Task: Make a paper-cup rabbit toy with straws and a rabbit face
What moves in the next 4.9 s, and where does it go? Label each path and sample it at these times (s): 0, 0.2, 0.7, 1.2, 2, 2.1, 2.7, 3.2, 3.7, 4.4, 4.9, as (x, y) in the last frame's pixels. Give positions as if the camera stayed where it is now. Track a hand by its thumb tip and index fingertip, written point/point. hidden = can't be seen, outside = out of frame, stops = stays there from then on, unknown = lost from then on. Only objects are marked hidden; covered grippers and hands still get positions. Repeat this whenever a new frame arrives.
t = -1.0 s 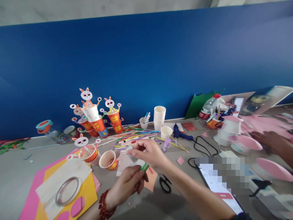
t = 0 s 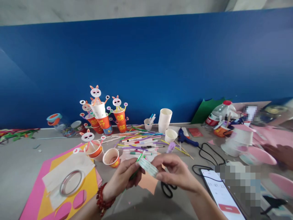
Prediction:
small clear tape roll: (148, 167) (150, 169) (153, 170) (149, 164) (149, 164) (149, 164) (148, 164) (152, 164) (150, 162) (151, 155) (151, 155)
bundle of green and clear straws: (136, 169) (135, 170) (136, 171) (138, 171) (142, 169) (139, 172) (134, 175) (137, 179) (139, 181) (138, 179) (139, 177)
left hand: (140, 161)/(143, 173) (139, 161)/(141, 173) (140, 163)/(143, 176) (142, 165)/(145, 178) (147, 170)/(148, 179) (148, 172)/(147, 178) (143, 162)/(140, 166) (145, 162)/(141, 164) (143, 161)/(142, 161) (143, 157)/(140, 161) (143, 158)/(140, 162)
right hand: (156, 176)/(152, 170) (159, 179)/(154, 171) (162, 178)/(155, 170) (157, 161)/(148, 154) (143, 167)/(150, 166) (143, 167)/(150, 167) (145, 172)/(143, 151) (147, 174)/(145, 157) (148, 167)/(145, 152) (172, 187)/(171, 186) (172, 201)/(171, 203)

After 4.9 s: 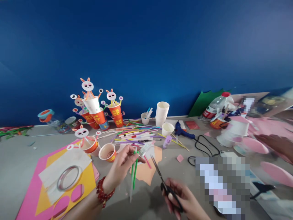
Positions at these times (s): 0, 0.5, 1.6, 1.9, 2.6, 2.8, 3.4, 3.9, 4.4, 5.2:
small clear tape roll: (146, 150) hidden (150, 152) (148, 152) (152, 162) (152, 165) (156, 162) (158, 163) (152, 155) (153, 159)
bundle of green and clear straws: (134, 172) hidden (139, 177) (137, 178) (136, 182) (133, 184) (136, 185) (138, 190) (141, 183) (139, 189)
black-handled scissors: (165, 185) (156, 184) (154, 183) (165, 179) (167, 191) stops
right hand: (167, 193)/(166, 194) (155, 190)/(156, 194) (158, 195)/(155, 193) (165, 189)/(166, 190) (165, 171)/(160, 151) (157, 170)/(151, 158) (156, 165)/(154, 160) (154, 165)/(155, 159) (154, 160)/(156, 161) (156, 160)/(157, 167)

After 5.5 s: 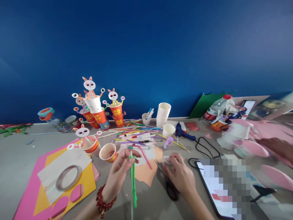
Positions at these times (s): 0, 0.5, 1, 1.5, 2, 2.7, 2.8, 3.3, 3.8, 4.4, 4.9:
bundle of green and clear straws: (133, 182) (135, 179) (142, 172) (142, 163) (145, 159) (143, 166) (143, 165) (141, 166) (141, 165) (140, 163) (141, 160)
left hand: (132, 158)/(131, 161) (134, 157)/(133, 160) (140, 152)/(138, 154) (136, 144)/(138, 145) (134, 142)/(135, 140) (135, 141)/(134, 143) (135, 142)/(134, 142) (138, 143)/(136, 146) (138, 141)/(136, 146) (137, 139)/(136, 145) (136, 138)/(137, 144)
right hand: (166, 162)/(169, 163) (170, 163)/(172, 161) (143, 161)/(139, 161) (140, 150)/(138, 155) (139, 147)/(143, 152) (135, 151)/(142, 155) (135, 150)/(143, 156) (135, 151)/(144, 156) (135, 151)/(143, 155) (134, 150)/(136, 156) (136, 148)/(136, 156)

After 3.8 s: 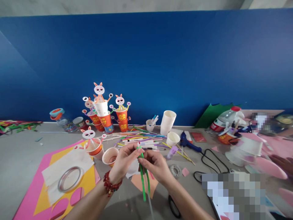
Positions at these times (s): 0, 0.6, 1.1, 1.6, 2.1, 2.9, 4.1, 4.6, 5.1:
bundle of green and clear straws: (144, 174) (143, 171) (144, 168) (145, 170) (147, 167) (145, 160) stops
left hand: (142, 148)/(140, 153) (141, 145)/(139, 152) (141, 145)/(141, 151) (141, 145)/(140, 147) (142, 146)/(142, 151) (145, 150)/(143, 151) (145, 151)/(145, 151) stops
right hand: (139, 158)/(147, 163) (138, 157)/(139, 163) (140, 155)/(139, 164) (144, 151)/(139, 163) (143, 152)/(147, 158) (142, 154)/(148, 158) (140, 161)/(146, 163) (140, 163)/(146, 167) (140, 161)/(145, 166)

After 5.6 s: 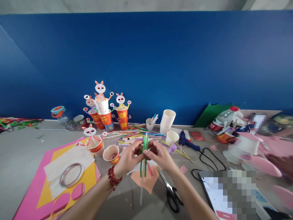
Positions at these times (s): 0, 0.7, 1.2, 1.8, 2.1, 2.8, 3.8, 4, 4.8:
bundle of green and clear straws: (144, 159) (148, 158) (148, 160) (146, 162) (147, 159) (147, 168) (146, 169) (144, 170) (144, 168)
left hand: (148, 153)/(148, 143) (115, 157)/(117, 151) (118, 158)/(119, 153) (136, 172)/(138, 164) (136, 171)/(140, 165) (139, 179)/(142, 179) (129, 182)/(133, 183) (130, 176)/(134, 182) (141, 175)/(143, 174)
right hand: (144, 151)/(145, 150) (150, 145)/(151, 147) (149, 147)/(150, 148) (147, 150)/(147, 150) (146, 151)/(146, 151) (143, 156)/(149, 157) (143, 158)/(145, 159) (141, 159)/(144, 161) (142, 155)/(145, 156)

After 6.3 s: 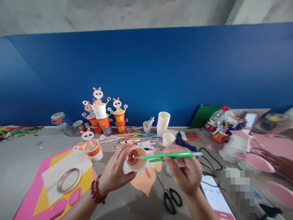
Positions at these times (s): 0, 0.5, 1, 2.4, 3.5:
bundle of green and clear straws: (170, 156) (179, 159) (175, 159) (162, 154) (159, 161)
red and white paper cup: (136, 160) (145, 159) (143, 158) (143, 155) (142, 156)
left hand: (132, 166)/(134, 147) (141, 166)/(144, 146) (140, 166)/(143, 146) (145, 167)/(141, 145) (146, 167)/(142, 145)
right hand: (167, 157)/(166, 155) (170, 159)/(172, 155) (169, 159)/(169, 156) (159, 152)/(155, 152) (149, 156)/(149, 159)

